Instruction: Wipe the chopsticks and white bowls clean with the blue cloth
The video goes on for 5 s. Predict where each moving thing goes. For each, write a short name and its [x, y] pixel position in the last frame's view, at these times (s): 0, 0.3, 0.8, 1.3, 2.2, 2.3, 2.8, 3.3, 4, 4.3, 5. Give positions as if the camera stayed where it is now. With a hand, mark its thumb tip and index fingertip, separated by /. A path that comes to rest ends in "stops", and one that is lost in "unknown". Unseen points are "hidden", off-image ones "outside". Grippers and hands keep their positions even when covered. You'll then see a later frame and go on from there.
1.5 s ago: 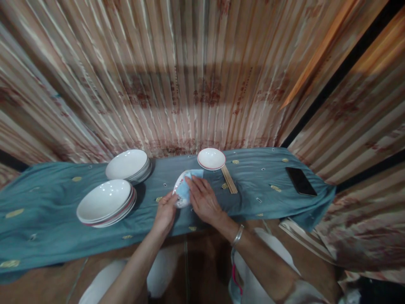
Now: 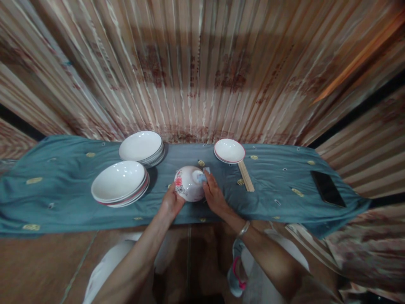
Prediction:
blue cloth: [202, 176] [205, 180] [204, 187] [201, 193] [184, 175] [183, 174] [186, 164] [194, 165] [204, 168] [208, 172] [209, 179]
white bowl with red flowers: [190, 183] [190, 183] [190, 183] [191, 182] [195, 179] [195, 179] [198, 179] [198, 182] stops
right hand: [204, 183]/[203, 171] [203, 190]/[206, 175] [201, 205]/[205, 185] [198, 214]/[195, 195] [182, 198]/[175, 188] [181, 194]/[175, 185] [180, 178]/[181, 173] [193, 167]/[191, 164] [206, 166]/[204, 167] [210, 170]/[206, 166] [212, 181]/[210, 174]

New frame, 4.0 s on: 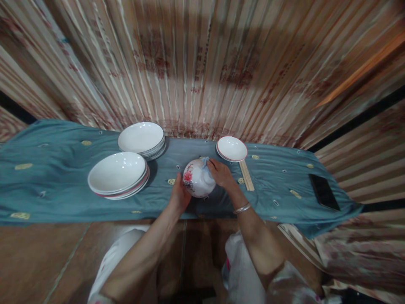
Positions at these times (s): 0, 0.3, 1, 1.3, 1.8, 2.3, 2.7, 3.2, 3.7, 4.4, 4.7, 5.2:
blue cloth: [206, 165] [209, 169] [211, 176] [211, 184] [207, 189] [193, 185] [187, 170] [189, 169] [198, 163] [208, 169] [211, 171] [211, 179]
left hand: [180, 173]/[193, 166] [180, 173]/[192, 168] [179, 175]/[191, 169] [179, 175]/[191, 170] [178, 175]/[191, 169] [179, 175]/[190, 174] [178, 176]/[188, 170] stops
right hand: [209, 163]/[206, 163] [212, 167]/[207, 162] [214, 178]/[211, 171] [213, 186]/[212, 176] [205, 199]/[204, 187] [194, 199]/[187, 191] [184, 186]/[181, 177] [191, 172]/[188, 165] [202, 162]/[199, 159] [213, 164]/[209, 168] [214, 169]/[210, 172] [214, 183]/[212, 172]

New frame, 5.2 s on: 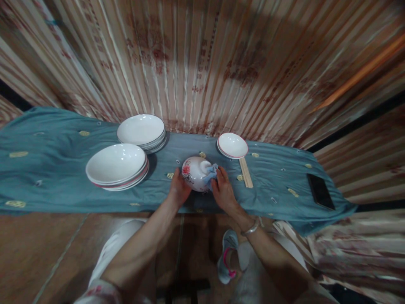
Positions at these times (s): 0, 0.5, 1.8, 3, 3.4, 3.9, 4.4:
blue cloth: [211, 174] [210, 176] [207, 165] [202, 171] [205, 167] [211, 169] [206, 182]
left hand: [179, 169]/[191, 163] [179, 168]/[192, 163] [180, 167]/[192, 161] [181, 167]/[195, 162] [182, 166]/[195, 159] [181, 166]/[193, 161] [186, 164]/[195, 163]
right hand: [213, 178]/[212, 168] [210, 187]/[206, 173] [211, 175]/[204, 166] [202, 179]/[195, 172] [209, 168]/[203, 161] [214, 169]/[212, 171] [211, 180]/[210, 173]

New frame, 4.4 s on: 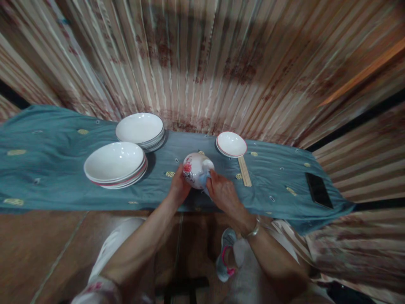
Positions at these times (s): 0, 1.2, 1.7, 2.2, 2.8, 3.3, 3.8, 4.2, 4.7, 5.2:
blue cloth: [204, 181] [215, 183] [218, 192] [224, 191] [239, 170] [238, 163] [236, 164] [235, 165] [219, 171] [153, 196]
white bowl with red flowers: [197, 170] [198, 166] [202, 168] [211, 165] [236, 142] stops
left hand: [185, 163]/[193, 162] [203, 177]/[204, 178] [204, 183]/[208, 183] [204, 177]/[188, 156] [221, 146]/[221, 138] [221, 141]/[224, 136] unknown
right hand: [209, 179]/[208, 172] [218, 170]/[213, 174] [214, 171]/[217, 183] [226, 170]/[225, 180] [247, 153]/[242, 153] [246, 149]/[241, 149] [243, 150]/[238, 150] [242, 150]/[239, 151] [221, 154]/[219, 149] [146, 177]/[148, 156]

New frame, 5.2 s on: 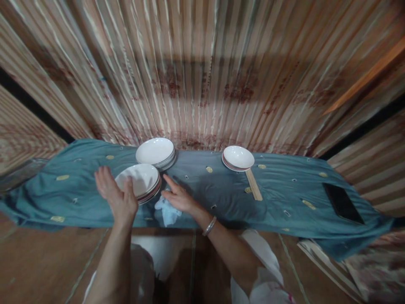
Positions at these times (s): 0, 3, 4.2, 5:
blue cloth: [168, 211] [230, 184] [202, 192] [199, 172]
white bowl: [137, 181] [206, 187] stops
left hand: [133, 177]/[110, 166] [197, 190]/[189, 178] [194, 189]/[193, 181] [196, 188]/[194, 180]
right hand: [161, 193]/[163, 175] [230, 174]/[231, 169] [202, 197]/[194, 192] [204, 182]/[198, 173]

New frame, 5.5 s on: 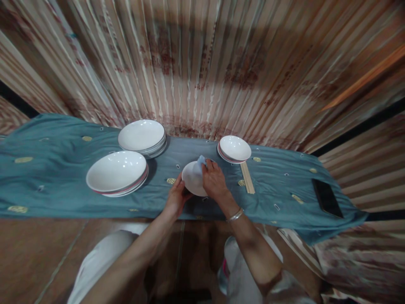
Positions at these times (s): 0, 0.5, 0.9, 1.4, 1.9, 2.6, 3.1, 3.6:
blue cloth: [199, 165] [208, 169] [211, 177] [212, 186] [200, 198] [189, 188] [188, 176] hidden
right hand: [205, 171]/[201, 165] [214, 175]/[210, 173] [218, 181]/[214, 180] [218, 189]/[214, 189] [205, 196]/[202, 199] [192, 186]/[189, 192] [193, 179]/[188, 176] unknown

